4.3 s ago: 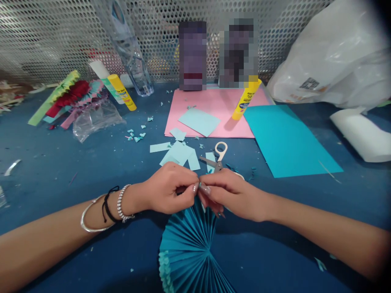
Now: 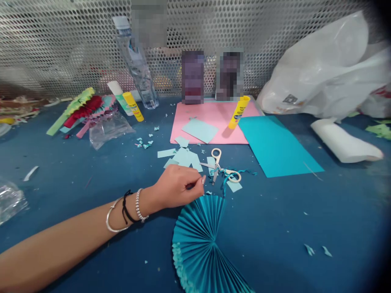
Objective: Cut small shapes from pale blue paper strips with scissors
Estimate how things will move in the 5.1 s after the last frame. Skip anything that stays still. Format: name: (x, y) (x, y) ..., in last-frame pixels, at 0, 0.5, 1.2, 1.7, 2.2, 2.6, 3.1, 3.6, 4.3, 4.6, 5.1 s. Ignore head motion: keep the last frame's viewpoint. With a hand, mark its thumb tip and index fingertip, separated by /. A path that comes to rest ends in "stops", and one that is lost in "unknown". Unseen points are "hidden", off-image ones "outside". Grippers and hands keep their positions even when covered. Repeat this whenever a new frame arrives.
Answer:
small pale blue paper cutout: hidden hidden (199, 161) (201, 167) (202, 172) (201, 173) (201, 164) (203, 165) stops
left hand: (201, 181)/(190, 194) (205, 182)/(193, 194) (200, 157)/(193, 177) (204, 163)/(195, 182) (204, 175)/(198, 184) (202, 173)/(202, 190) (198, 168)/(212, 160) (199, 171)/(212, 161) (199, 171)/(211, 160) (200, 174)/(212, 163) (200, 174)/(211, 163)

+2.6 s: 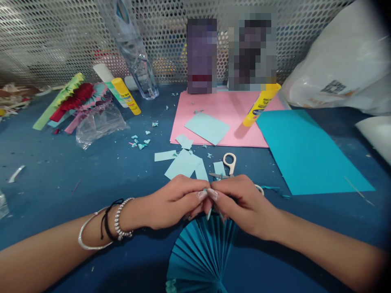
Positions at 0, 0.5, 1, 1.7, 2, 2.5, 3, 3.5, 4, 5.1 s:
small pale blue paper cutout: (206, 190) (206, 178) (208, 180) (208, 181) (209, 182) (209, 181) stops
left hand: (207, 193)/(206, 216) (201, 185)/(220, 174) (203, 187)/(220, 174) (203, 187)/(219, 171) (203, 192)/(220, 175) (204, 192)/(219, 177) (202, 190)/(211, 190) (203, 190)/(220, 175) (204, 184)/(221, 178) (203, 187)/(203, 195)
right hand: (210, 194)/(212, 214) (221, 180)/(227, 177) (215, 188)/(217, 182) (216, 188)/(221, 183) (214, 188)/(219, 183) (214, 188)/(218, 183) (214, 189)/(217, 177) (214, 188)/(216, 182) (217, 188)/(217, 183) (212, 190)/(215, 193)

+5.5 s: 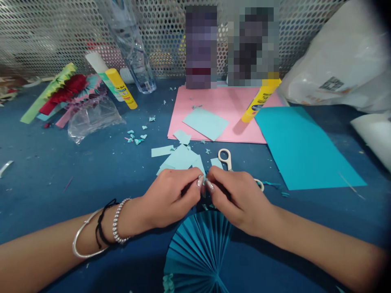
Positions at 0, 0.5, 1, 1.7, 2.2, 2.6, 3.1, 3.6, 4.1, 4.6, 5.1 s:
small pale blue paper cutout: (205, 179) (208, 188) (209, 187) (208, 188) (212, 192) (215, 187) (210, 190) (212, 190) (203, 169) (204, 171) (205, 167)
left hand: (201, 181)/(198, 195) (206, 181)/(204, 202) (204, 183)/(204, 198) (204, 182)/(203, 198) (208, 186)/(204, 203) (212, 182)/(207, 202) (216, 201)/(195, 202) (211, 184)/(204, 202) (202, 167)/(209, 181) (203, 169)/(211, 186) (207, 178)/(215, 178)
right hand: (209, 188)/(217, 194) (212, 187)/(224, 201) (213, 189)/(222, 201) (213, 191)/(221, 201) (213, 193)/(224, 204) (219, 192)/(229, 204) (218, 199)/(228, 205) (219, 199)/(229, 208) (226, 175)/(228, 155) (216, 178)/(210, 173) (215, 174)/(211, 169)

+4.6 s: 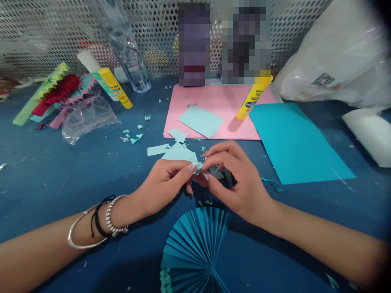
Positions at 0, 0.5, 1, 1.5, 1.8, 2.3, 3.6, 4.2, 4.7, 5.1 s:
small pale blue paper cutout: (199, 168) (199, 164) (201, 165) (201, 167) (201, 169) (204, 172) (198, 176) stops
left hand: (197, 167)/(206, 182) (201, 175)/(209, 175) (202, 171)/(210, 179) (200, 169)/(204, 184) (198, 167)/(210, 186) (205, 179)/(210, 190) (203, 180)/(206, 189) (199, 181)/(208, 178) (199, 179)/(210, 180) (194, 176)/(208, 168)
right hand: (210, 174)/(204, 169) (209, 171)/(205, 166) (209, 173)/(205, 158) (208, 174)/(199, 164) (206, 173)/(200, 169) (213, 170)/(203, 172) (218, 175)/(208, 164) (222, 182)/(211, 172) (220, 187)/(205, 177) (221, 185)/(206, 175)

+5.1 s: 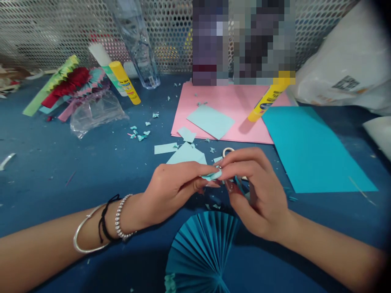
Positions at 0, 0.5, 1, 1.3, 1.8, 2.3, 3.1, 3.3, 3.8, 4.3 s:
small pale blue paper cutout: (208, 177) (215, 168) (215, 166) (213, 167) (213, 169) (212, 169) (215, 167) stops
left hand: (205, 178)/(220, 171) (207, 176)/(224, 163) (211, 173)/(224, 165) (210, 172)/(221, 179) (210, 173)/(225, 177) (210, 171)/(226, 162) (211, 172)/(220, 167) (211, 169)/(220, 166) (213, 174)/(219, 164) (211, 171)/(220, 171)
right hand: (234, 190)/(220, 179) (223, 177)/(222, 169) (226, 169)/(222, 167) (225, 170)/(220, 167) (224, 176)/(220, 173) (224, 171)/(219, 166) stops

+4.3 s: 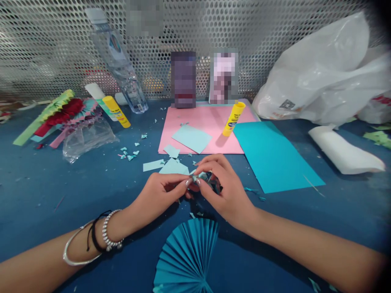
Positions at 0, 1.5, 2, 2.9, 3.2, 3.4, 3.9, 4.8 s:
small pale blue paper cutout: (194, 178) (192, 178) (188, 171) (193, 182) (192, 181) (193, 182) (191, 182) (200, 174)
left hand: (191, 182)/(200, 182) (189, 181)/(200, 181) (186, 174)/(195, 175) (191, 184)/(200, 182) (190, 185)/(201, 185) (191, 185)/(200, 185) (191, 179)/(201, 189) (191, 177)/(196, 184)
right hand: (202, 180)/(195, 175) (202, 182)/(195, 179) (201, 184)/(188, 170) (201, 182)/(197, 176) (197, 182)/(196, 177) (200, 182)/(195, 176) (200, 183)/(197, 175) (207, 170)/(205, 163)

